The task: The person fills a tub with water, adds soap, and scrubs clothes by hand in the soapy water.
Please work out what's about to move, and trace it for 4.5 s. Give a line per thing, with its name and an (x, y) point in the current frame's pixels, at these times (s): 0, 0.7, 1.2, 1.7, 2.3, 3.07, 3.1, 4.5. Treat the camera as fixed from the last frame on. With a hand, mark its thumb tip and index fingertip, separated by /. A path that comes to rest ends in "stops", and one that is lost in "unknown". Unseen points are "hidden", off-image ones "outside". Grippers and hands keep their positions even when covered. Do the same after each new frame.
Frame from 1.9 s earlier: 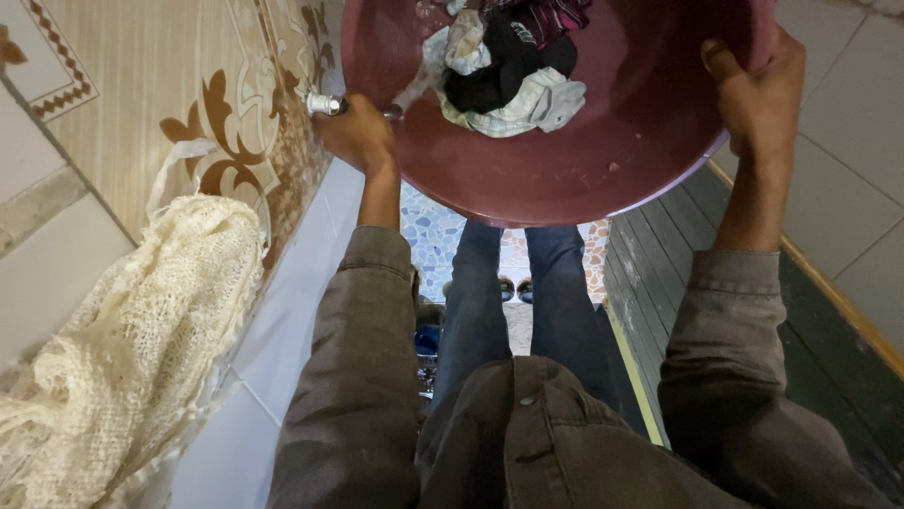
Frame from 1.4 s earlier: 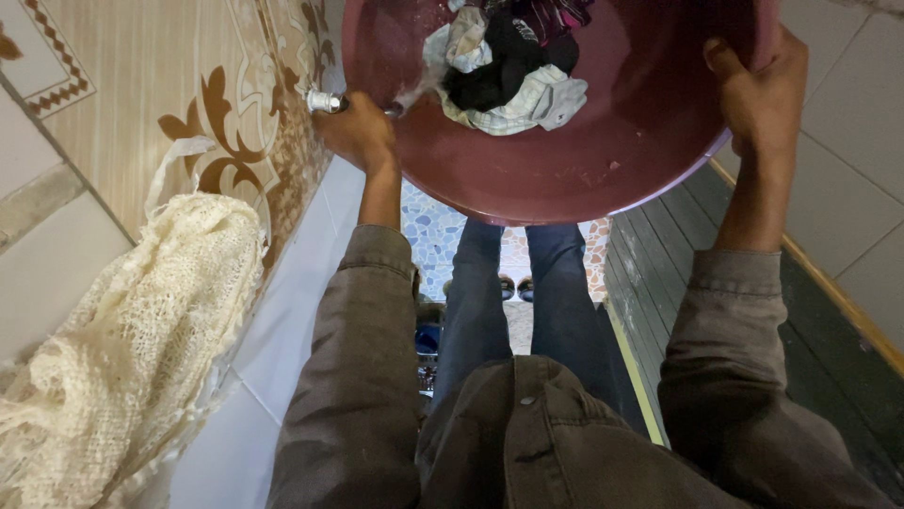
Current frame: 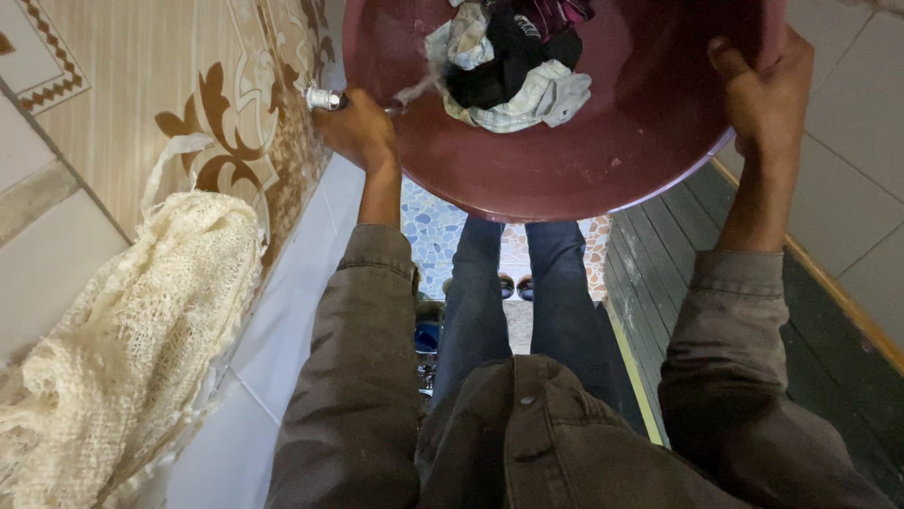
maroon plastic tub: (559, 61) (561, 62) (560, 62) (560, 65) (557, 69) (554, 81) (554, 82) (556, 65)
right hand: (720, 52)/(720, 48) (720, 51)/(717, 37) (719, 52)/(717, 35) (715, 53)/(715, 28) (712, 59)/(715, 47) (712, 62)/(711, 46) (711, 62)/(712, 42) (720, 51)/(727, 47)

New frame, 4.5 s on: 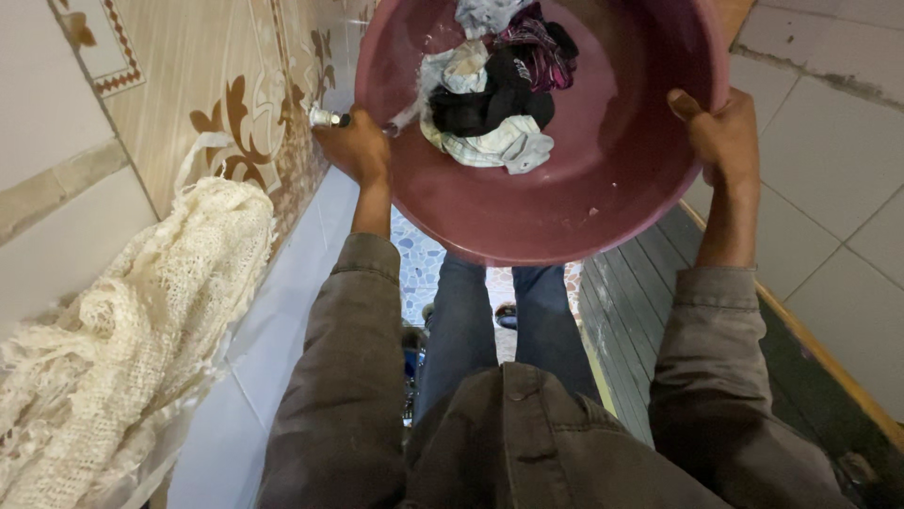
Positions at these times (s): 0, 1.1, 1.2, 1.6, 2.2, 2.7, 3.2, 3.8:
maroon plastic tub: (537, 99) (536, 97) (533, 94) (525, 112) (524, 130) (512, 140) (496, 137) (486, 145)
left hand: (353, 110)/(331, 117) (351, 107)/(326, 114) (353, 107)/(332, 118) (352, 106)/(331, 118) (332, 102)/(334, 107) (352, 120)/(350, 148) (379, 127)/(367, 152) (351, 149)/(374, 144)
right hand: (672, 93)/(678, 91) (666, 95)/(669, 79) (665, 121)/(673, 119) (664, 170)/(662, 158) (646, 193)/(643, 174) (628, 213)/(633, 180) (603, 222)/(600, 199) (594, 227)/(595, 199)

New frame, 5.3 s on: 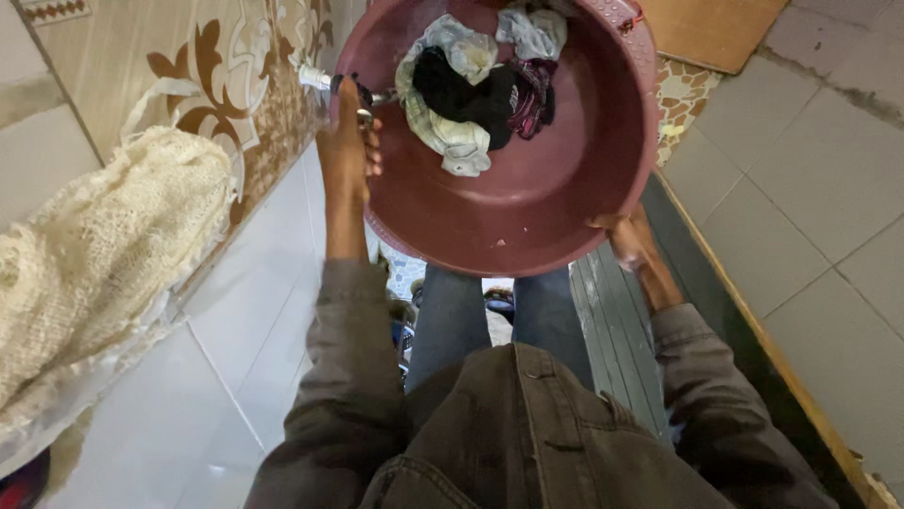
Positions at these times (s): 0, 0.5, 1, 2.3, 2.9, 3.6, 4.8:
maroon plastic tub: (494, 124) (490, 126) (490, 121) (550, 91) outside outside hidden
left hand: (349, 88)/(371, 128) (346, 95)/(371, 114) (345, 128)/(388, 131) (461, 213)/(455, 207) (509, 52)/(500, 51) outside (435, 65)/(426, 67)
right hand: (593, 221)/(593, 198) (581, 224)/(583, 194) (582, 222)/(595, 186) (655, 198)/(654, 200) (845, 97)/(859, 69) outside (427, 73)/(428, 21)

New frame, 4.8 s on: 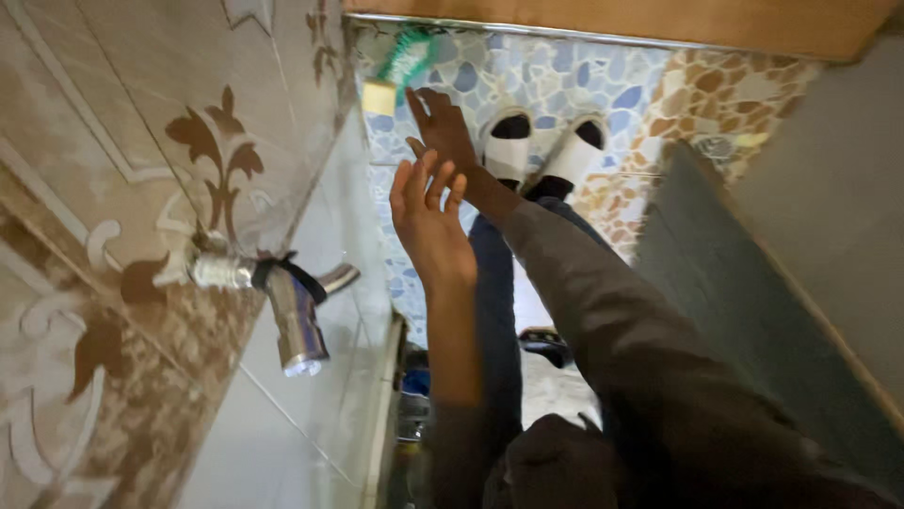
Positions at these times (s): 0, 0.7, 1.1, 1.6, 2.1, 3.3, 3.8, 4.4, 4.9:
yellow soap bar: (377, 98) (364, 109) (482, 171) (767, 74) outside outside hidden outside hidden
light plaid cloth: (535, 46) (535, 46) (535, 46) (535, 46) outside outside outside outside outside
left hand: (417, 177)/(406, 166) (380, 151)/(389, 140) (431, 209)/(438, 204) (556, 90)/(545, 68) outside outside outside outside outside
right hand: (411, 146)/(409, 91) (362, 128)/(376, 100) (473, 192)/(480, 162) (784, 145)/(710, 69) outside outside unknown

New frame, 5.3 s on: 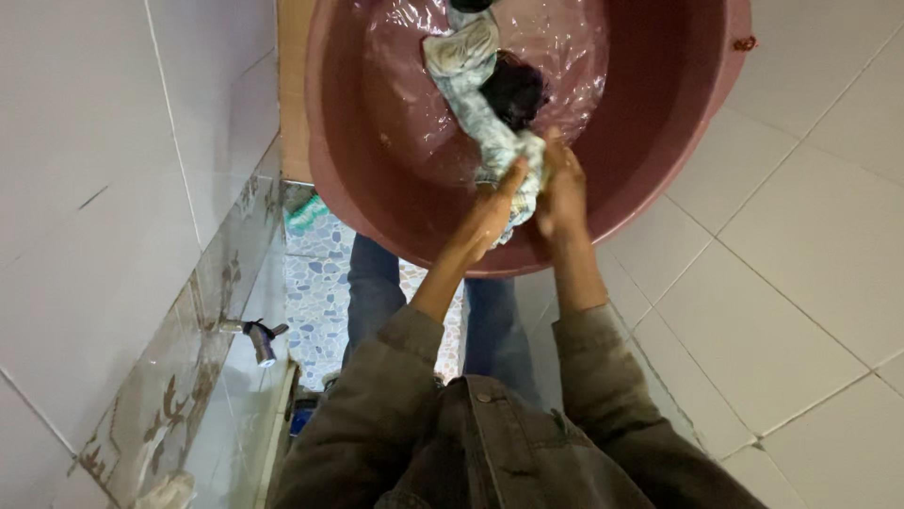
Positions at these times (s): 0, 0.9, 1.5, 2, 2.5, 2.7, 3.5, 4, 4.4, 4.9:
yellow soap bar: (519, 154) (490, 158) (532, 235) (576, 277) (586, 476) (695, 430) outside outside outside outside
light plaid cloth: (506, 158) (463, 121) (487, 221) (514, 283) (567, 324) (584, 363) (789, 357) outside (784, 505) outside
left hand: (514, 169)/(519, 159) (446, 150)/(436, 147) (484, 210)/(491, 224) (486, 253)/(514, 256) (533, 309)/(564, 309) (579, 347)/(605, 315) (654, 286)/(676, 302) outside (651, 452)/(686, 378) (708, 440)/(737, 372)
right hand: (550, 137)/(541, 133) (481, 157)/(489, 142) (525, 210)/(521, 217) (558, 261)/(549, 246) (579, 459)/(600, 431) (658, 431)/(671, 404) outside outside/(896, 394) outside outside

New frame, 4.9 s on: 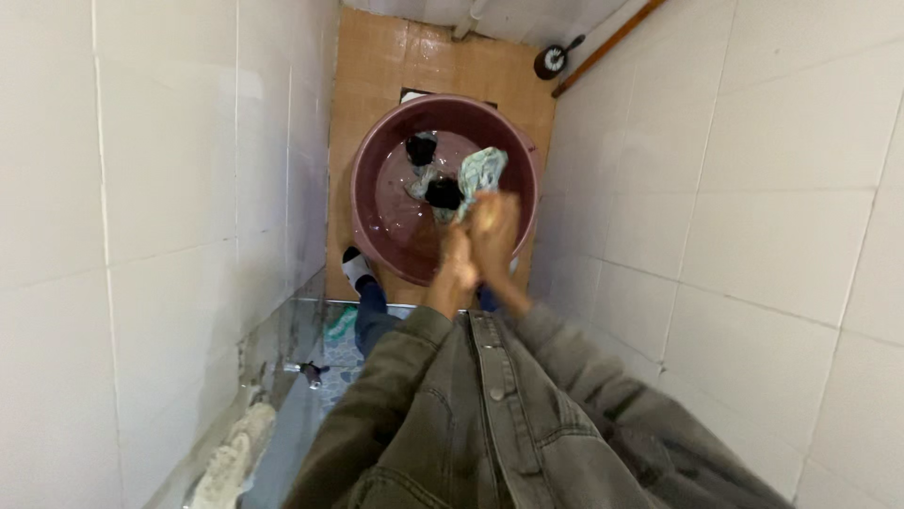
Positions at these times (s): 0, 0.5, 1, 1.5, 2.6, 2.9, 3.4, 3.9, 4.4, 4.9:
yellow soap bar: (486, 219) (499, 222) (479, 241) (459, 260) (490, 203) (479, 164) (418, 219) (439, 221) (454, 215) (471, 220)
light plaid cloth: (480, 175) (493, 185) (494, 229) (467, 205) (443, 175) (437, 151) (414, 190) (427, 215) (437, 217) (423, 218)
left hand: (474, 213)/(488, 203) (473, 214)/(488, 208) (502, 230)/(501, 218) (456, 207)/(482, 214) (390, 183)/(390, 184) (413, 155)/(406, 154) (411, 208)/(424, 207) (428, 232)/(445, 228) (460, 246)/(466, 249) (397, 225)/(397, 225)
right hand: (475, 209)/(475, 201) (488, 217)/(491, 208) (509, 188)/(497, 189) (444, 245)/(456, 240) (475, 203)/(480, 195) (467, 162)/(471, 155) (409, 212)/(416, 210) (431, 215)/(428, 211) (446, 202)/(446, 197) (461, 222)/(464, 216)

